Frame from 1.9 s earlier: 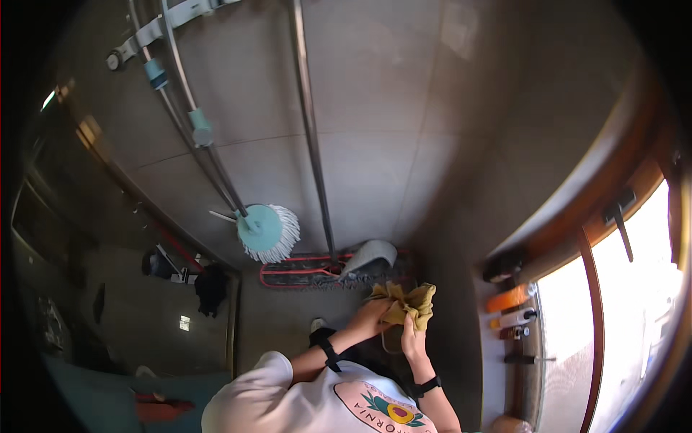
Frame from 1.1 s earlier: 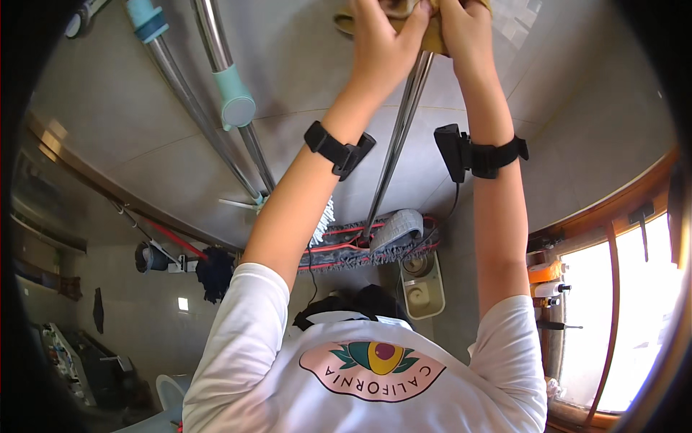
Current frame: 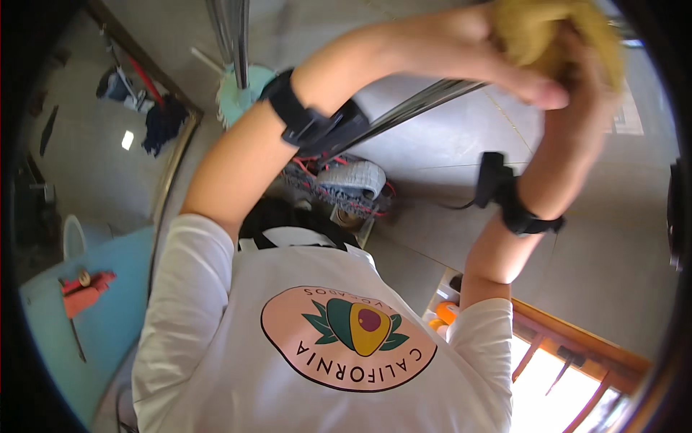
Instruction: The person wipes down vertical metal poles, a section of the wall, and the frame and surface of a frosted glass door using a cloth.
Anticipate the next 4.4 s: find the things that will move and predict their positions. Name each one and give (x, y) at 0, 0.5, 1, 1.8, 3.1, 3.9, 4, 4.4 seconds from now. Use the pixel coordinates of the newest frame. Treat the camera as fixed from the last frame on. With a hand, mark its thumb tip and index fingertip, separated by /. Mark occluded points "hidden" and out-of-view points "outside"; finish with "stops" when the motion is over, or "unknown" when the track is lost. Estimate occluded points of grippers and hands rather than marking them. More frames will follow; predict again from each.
yellow cleaning cloth: (554, 35) (365, 137) (341, 161) (382, 126) (339, 148) (345, 141) (256, 57) (274, 44)
left hand: (545, 110)/(549, 83) (373, 152)/(371, 139) (345, 171)/(345, 165) (388, 144)/(394, 127) (344, 156)/(346, 147) (340, 165)/(325, 104) (269, 91)/(224, 25) (278, 62)/(283, 38)
right hand: (568, 35)/(565, 20) (359, 142)/(364, 122) (333, 165)/(336, 152) (377, 133)/(387, 113) (338, 154)/(337, 143) (342, 147)/(385, 112) (264, 71)/(315, 24) (246, 36)/(250, 16)

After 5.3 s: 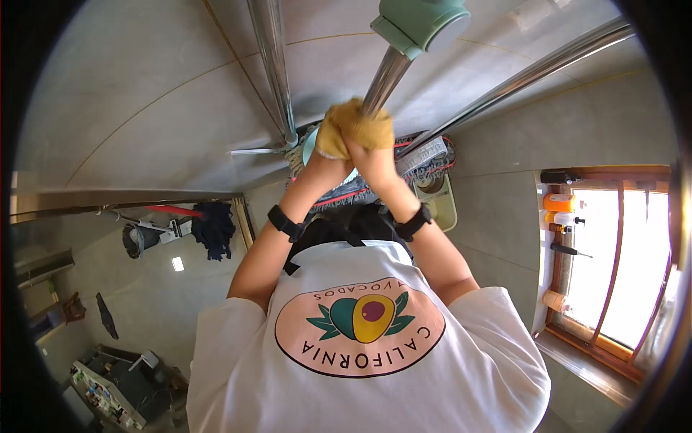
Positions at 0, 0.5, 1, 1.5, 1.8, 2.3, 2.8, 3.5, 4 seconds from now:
yellow cleaning cloth: (355, 128) (371, 65) (347, 147) (335, 158) (352, 164) (374, 184) (353, 171) (330, 164) (328, 164)
teal round spin mop with steel handle: (314, 146) (348, 169) (334, 128) (338, 133) (343, 136) (359, 150) (351, 149) (341, 142) (336, 143)
left hand: (360, 149)/(360, 120) (390, 114)/(389, 68) (353, 166)/(351, 141) (316, 186)/(312, 170) (350, 166)/(339, 145) (373, 170)/(342, 134) (439, 105)/(403, 48) unknown
right hand: (340, 130)/(336, 117) (357, 74)/(363, 49) (335, 148)/(336, 136) (334, 156)/(336, 150) (335, 165)/(335, 153) (358, 186)/(359, 183) (345, 176)/(344, 171) (327, 163)/(326, 159) (322, 162)/(321, 162)

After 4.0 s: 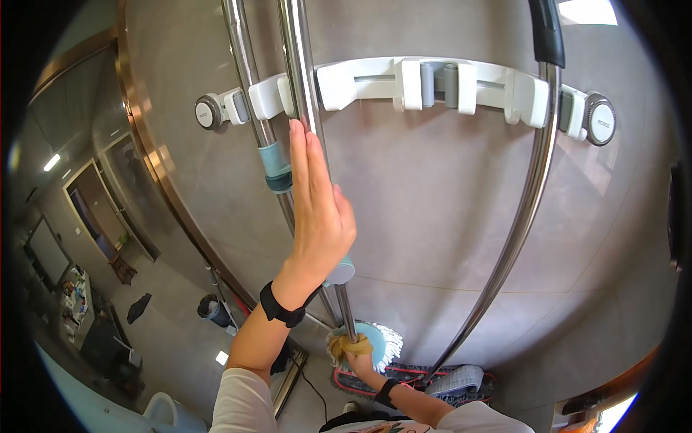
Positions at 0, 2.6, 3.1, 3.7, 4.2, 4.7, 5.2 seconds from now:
yellow cleaning cloth: (349, 346) (374, 362) (393, 375) (385, 357) (375, 369) (399, 342) (390, 354)
teal round spin mop with steel handle: (365, 339) hidden hidden (368, 344) (380, 345) (372, 352) (369, 347)
right hand: (345, 343)/(346, 343) (369, 372)/(371, 362) (395, 374)/(395, 369) (367, 360)/(377, 349) (356, 372)/(368, 358) (390, 346)/(392, 336) (382, 357)/(384, 344)

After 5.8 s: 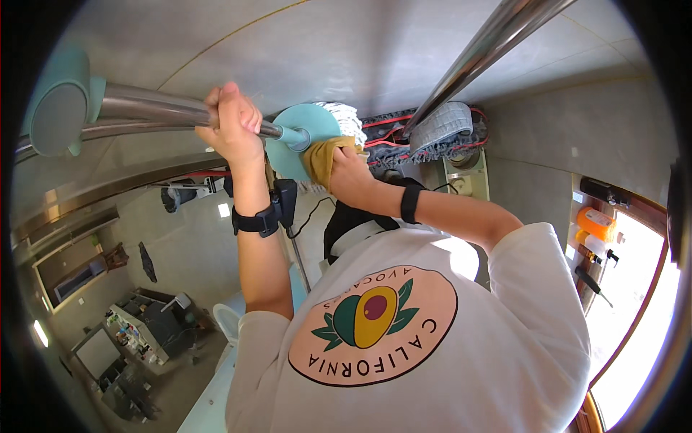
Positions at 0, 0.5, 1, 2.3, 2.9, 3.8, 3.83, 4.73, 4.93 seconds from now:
yellow cleaning cloth: (325, 158) (313, 167) (373, 164) (230, 213) (243, 228) (218, 225) (215, 223) (254, 237) (253, 252)
teal round spin mop with steel handle: (303, 136) (308, 137) (316, 141) (308, 138) stops
left hand: (229, 83)/(232, 118) (229, 80)/(231, 115) (265, 66)/(259, 104) (201, 206)/(224, 185) (216, 220)/(246, 198) (180, 202)/(210, 195) (179, 201)/(209, 195) (250, 232)/(262, 230) (242, 245)/(261, 233)
right hand: (336, 181)/(330, 171) (295, 196)/(297, 192) (371, 182)/(363, 161) (344, 193)/(315, 193) (325, 198)/(302, 195) (336, 208)/(311, 194) (348, 207)/(321, 196) (356, 226)/(350, 223) (279, 268)/(275, 211)

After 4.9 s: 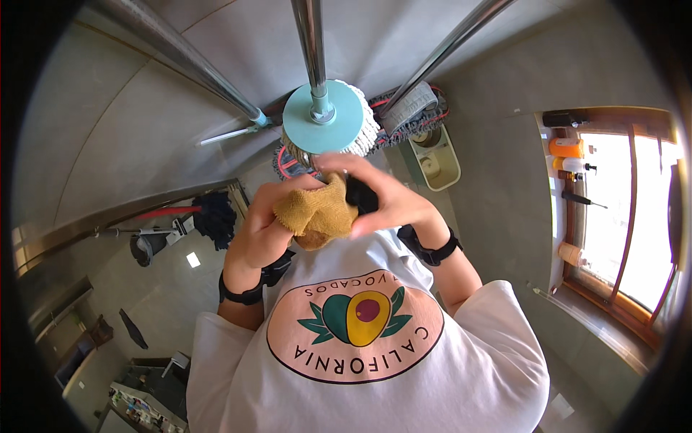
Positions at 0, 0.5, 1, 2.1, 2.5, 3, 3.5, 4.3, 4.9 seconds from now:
yellow cleaning cloth: (318, 212) (335, 154) (336, 125) (328, 118) (328, 140) (326, 123) (319, 134) (308, 147) (301, 152)
teal round spin mop with steel handle: (323, 116) (323, 116) (323, 116) (307, 93) (282, 112) (293, 105) (281, 113) (292, 113) (290, 124)
left hand: (304, 205)/(322, 188) (276, 180)/(273, 155) (288, 140)/(285, 126) (342, 127)/(310, 98) (331, 166)/(318, 145) (338, 133)/(315, 102) (319, 147)/(306, 124) (343, 174)/(337, 145) (355, 110)/(338, 93)
right hand: (346, 229)/(326, 166) (415, 135)/(411, 119) (381, 107)/(377, 95) (292, 55)/(319, 70) (301, 51)/(325, 70) (308, 51)/(330, 68) (302, 51)/(322, 69) (281, 60)/(298, 75) (255, 75)/(279, 83)

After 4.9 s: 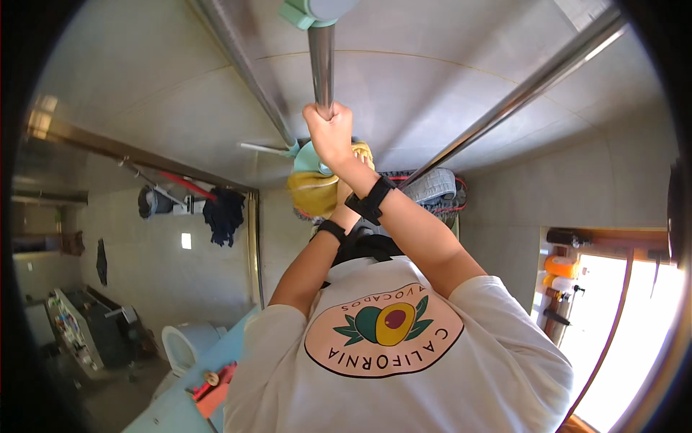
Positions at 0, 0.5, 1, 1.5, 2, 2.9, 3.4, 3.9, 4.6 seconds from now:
yellow cleaning cloth: (318, 189) (329, 194) (335, 191) (347, 188) (345, 184) (320, 191) (302, 207) (314, 236) (355, 170)
teal round spin mop with steel handle: (314, 160) (309, 161) (317, 145) (347, 149) (342, 149) (318, 145) (334, 168) (347, 170) (334, 159)
left hand: (376, 173)/(368, 154) (326, 208)/(317, 187) (319, 173)/(318, 160) (368, 159)/(374, 161) (374, 146)/(380, 162) (384, 198)/(390, 184) (290, 209)/(288, 206) (273, 216)/(277, 196) (338, 178)/(324, 154)
right hand: (305, 111)/(320, 126) (305, 110)/(321, 125) (324, 116)/(335, 132) (359, 122)/(369, 140) (362, 120)/(371, 137) (343, 115)/(356, 133) (316, 117)/(325, 127) (341, 253)/(327, 215) (353, 195)/(352, 165)

